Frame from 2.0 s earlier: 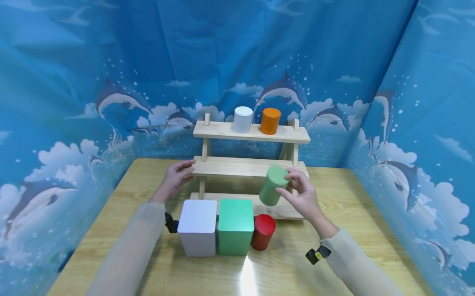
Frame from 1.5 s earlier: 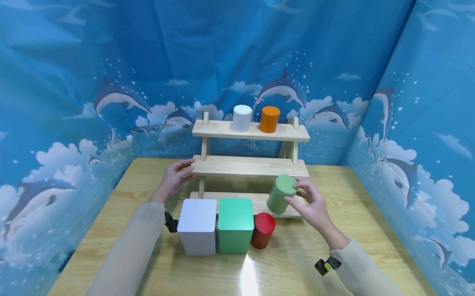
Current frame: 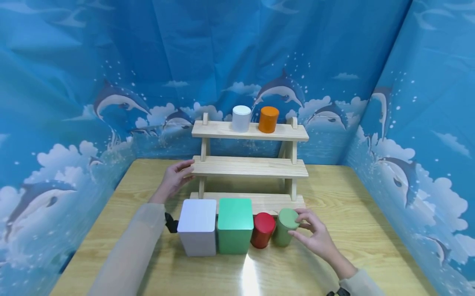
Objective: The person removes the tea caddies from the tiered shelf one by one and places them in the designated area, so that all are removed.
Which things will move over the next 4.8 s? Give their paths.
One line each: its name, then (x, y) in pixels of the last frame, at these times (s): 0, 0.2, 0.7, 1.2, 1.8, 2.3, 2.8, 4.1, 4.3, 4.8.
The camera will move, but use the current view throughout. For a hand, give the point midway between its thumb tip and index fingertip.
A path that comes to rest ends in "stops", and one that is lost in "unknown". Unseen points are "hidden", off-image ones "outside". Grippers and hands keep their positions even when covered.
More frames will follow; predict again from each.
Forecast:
right hand: (293, 228) (292, 230) (292, 234) (293, 233) (300, 228) (304, 219) (303, 210) (295, 178) (294, 174) (291, 161)

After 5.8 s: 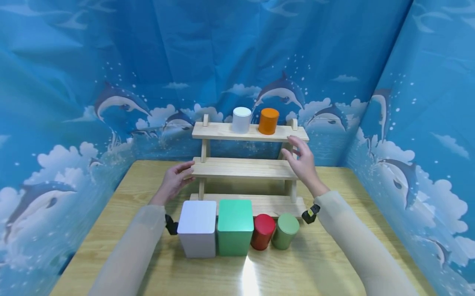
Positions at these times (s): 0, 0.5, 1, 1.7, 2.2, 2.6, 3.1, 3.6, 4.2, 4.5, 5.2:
orange cylindrical tea caddy: (269, 121) (269, 121) (269, 121) (269, 121) (271, 123) (272, 124) (272, 127) (277, 129) (279, 133) (277, 137) (274, 148)
right hand: (284, 143) (281, 131) (277, 123) (271, 116) (272, 118) (273, 120) (273, 123) (279, 125) (282, 130) (281, 134) (279, 148)

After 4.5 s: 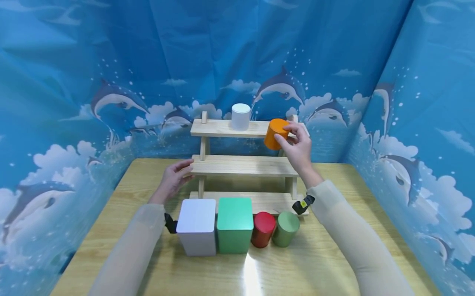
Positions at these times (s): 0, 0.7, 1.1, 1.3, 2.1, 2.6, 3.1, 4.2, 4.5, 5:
orange cylindrical tea caddy: (276, 134) (273, 146) (274, 153) (273, 157) (282, 174) (294, 182) (306, 192) (312, 216) (311, 221) (309, 228)
right hand: (280, 131) (279, 145) (279, 154) (279, 159) (289, 176) (301, 185) (313, 195) (317, 218) (317, 222) (313, 227)

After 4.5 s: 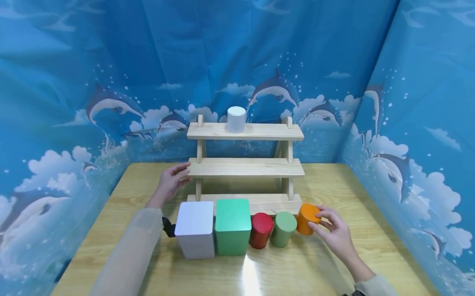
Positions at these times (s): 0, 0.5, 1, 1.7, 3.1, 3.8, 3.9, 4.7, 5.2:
orange cylindrical tea caddy: (307, 220) (306, 227) (303, 229) stops
right hand: (313, 221) (310, 227) (307, 230) (308, 232) (312, 207) (304, 190) (303, 188) (291, 170) (286, 157)

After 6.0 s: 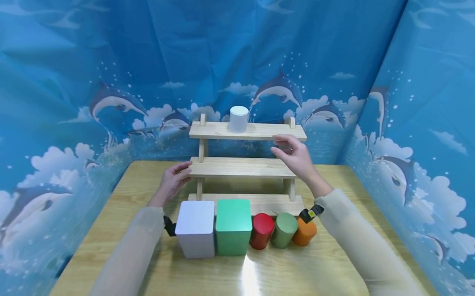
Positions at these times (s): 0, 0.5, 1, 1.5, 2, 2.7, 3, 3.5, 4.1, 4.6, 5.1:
white cylindrical tea caddy: (239, 118) (239, 118) (239, 118) (239, 118) (239, 118) (238, 119) (239, 120) (243, 120) (246, 121) (251, 123) (254, 127)
right hand: (272, 142) (264, 133) (254, 125) (248, 121) (244, 118) (241, 117) (242, 117) (244, 117) (247, 117) (253, 118) (256, 124)

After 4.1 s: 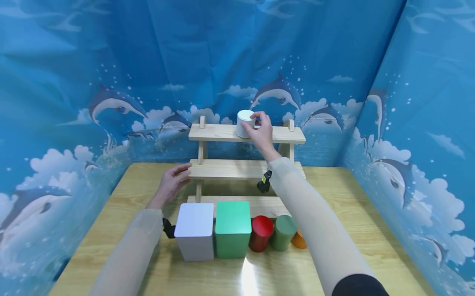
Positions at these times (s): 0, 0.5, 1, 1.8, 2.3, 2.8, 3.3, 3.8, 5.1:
white cylindrical tea caddy: (246, 123) (250, 125) (253, 130) (262, 142) (271, 149) (281, 159) (296, 172) (307, 183) (330, 218)
right hand: (246, 119) (252, 120) (256, 126) (267, 140) (277, 148) (288, 159) (304, 173) (315, 186) (336, 221)

